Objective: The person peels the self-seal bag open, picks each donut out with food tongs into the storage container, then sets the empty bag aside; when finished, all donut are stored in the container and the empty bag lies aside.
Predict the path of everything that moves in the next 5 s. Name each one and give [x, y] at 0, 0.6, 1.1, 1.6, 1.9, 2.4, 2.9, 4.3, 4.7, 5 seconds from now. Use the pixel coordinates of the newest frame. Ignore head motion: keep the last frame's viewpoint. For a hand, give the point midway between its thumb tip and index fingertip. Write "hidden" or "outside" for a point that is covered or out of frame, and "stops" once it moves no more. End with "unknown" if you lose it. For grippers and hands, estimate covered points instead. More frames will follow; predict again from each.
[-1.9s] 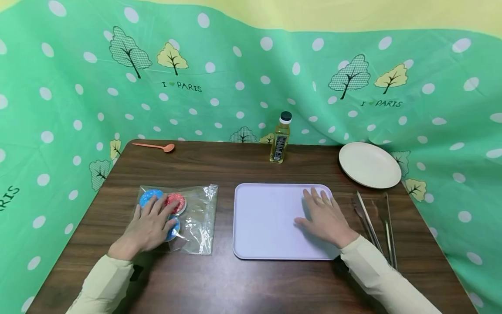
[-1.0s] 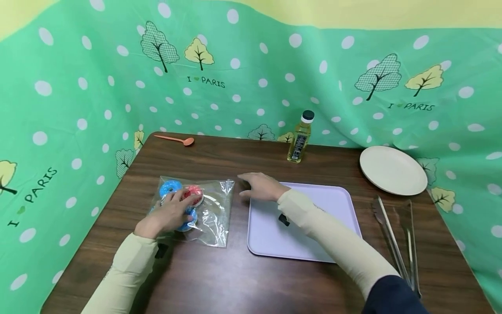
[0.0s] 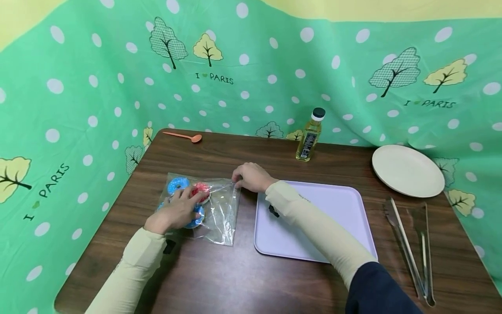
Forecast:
left hand: [212, 205] [211, 205] [211, 204] [209, 205] [209, 205] [209, 204] [209, 202] [215, 203] [210, 195] [206, 196]
right hand: [241, 186] [245, 187] [250, 189] [243, 203] [248, 201] [242, 216] [246, 223] [296, 243] [413, 239] [427, 248]

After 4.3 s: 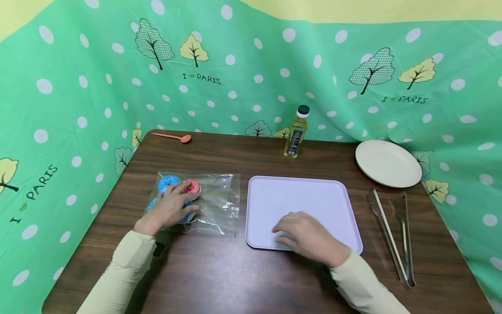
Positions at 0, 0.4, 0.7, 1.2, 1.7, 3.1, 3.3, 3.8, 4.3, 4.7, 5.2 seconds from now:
metal food tongs: [395, 235] [395, 235] [393, 229] [394, 225] [383, 208] [267, 205] [258, 203] [248, 200] [228, 199] [223, 196] [219, 193]
left hand: [205, 202] [200, 194] [196, 195] [194, 193] [192, 191] [187, 188] [188, 188] [188, 190] [191, 191] [195, 195] [195, 195]
right hand: [285, 236] [394, 227] [407, 234] [410, 237] [403, 220] [293, 211] [285, 208] [264, 202] [248, 200] [242, 197] [238, 194]

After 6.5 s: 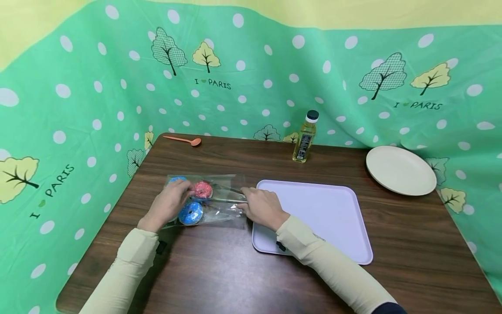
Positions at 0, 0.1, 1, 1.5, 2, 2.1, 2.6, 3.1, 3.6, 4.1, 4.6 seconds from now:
metal food tongs: [229, 195] [230, 195] [263, 200] [300, 201] [320, 204] [322, 203] [327, 205] [323, 206] [318, 203] [305, 201] [270, 210]
red frosted donut: [202, 191] [203, 191] [235, 192] [269, 188] [292, 189] [295, 188] [300, 191] [297, 192] [292, 192] stops
right hand: [247, 199] [249, 200] [287, 209] [323, 213] [345, 216] [349, 216] [354, 218] [349, 219] [344, 216] [333, 214] [299, 219]

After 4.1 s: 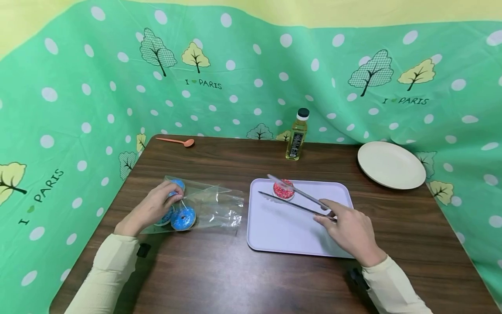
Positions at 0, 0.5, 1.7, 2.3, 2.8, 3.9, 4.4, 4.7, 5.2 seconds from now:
metal food tongs: [297, 198] [263, 208] [225, 213] [216, 217] [222, 214] [261, 204] [292, 204] [305, 203] [323, 205]
blue frosted donut: [184, 218] [184, 218] [184, 218] [181, 221] [189, 216] [225, 200] [253, 193] [263, 189] [280, 186]
right hand: [325, 211] [292, 216] [250, 215] [240, 214] [248, 213] [289, 210] [319, 214] [332, 215] [350, 218]

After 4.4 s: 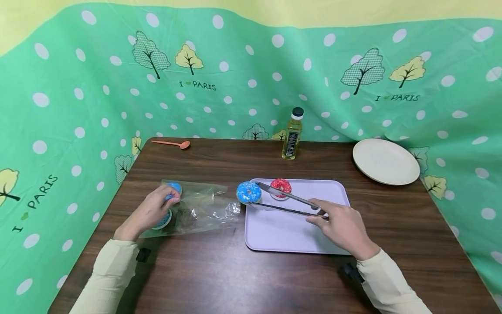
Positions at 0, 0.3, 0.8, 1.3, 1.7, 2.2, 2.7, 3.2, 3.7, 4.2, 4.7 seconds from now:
metal food tongs: [289, 203] [301, 202] [318, 203] [332, 205] [342, 206] [349, 208] [352, 210] [354, 207] [328, 199] [290, 202] [257, 204]
blue frosted donut: [249, 193] [259, 189] [276, 186] [290, 185] [302, 185] [312, 188] stops
right hand: [315, 212] [328, 213] [346, 216] [360, 218] [371, 220] [378, 223] [381, 225] [382, 220] [354, 212] [319, 213] [286, 212]

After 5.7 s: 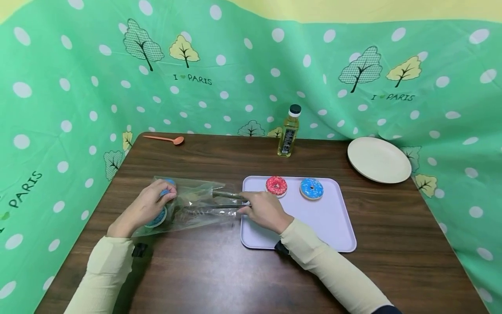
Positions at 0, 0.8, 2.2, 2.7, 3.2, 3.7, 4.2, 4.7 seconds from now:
metal food tongs: [219, 202] [197, 209] [218, 207] [238, 203] [264, 205] [287, 209] [311, 213] [333, 219]
blue frosted donut: [156, 217] [156, 217] [181, 209] [199, 204] [224, 200] [245, 200] [266, 204] [287, 210]
right hand: [245, 205] [221, 206] [243, 206] [264, 208] [290, 213] [316, 219] [342, 221] [365, 229]

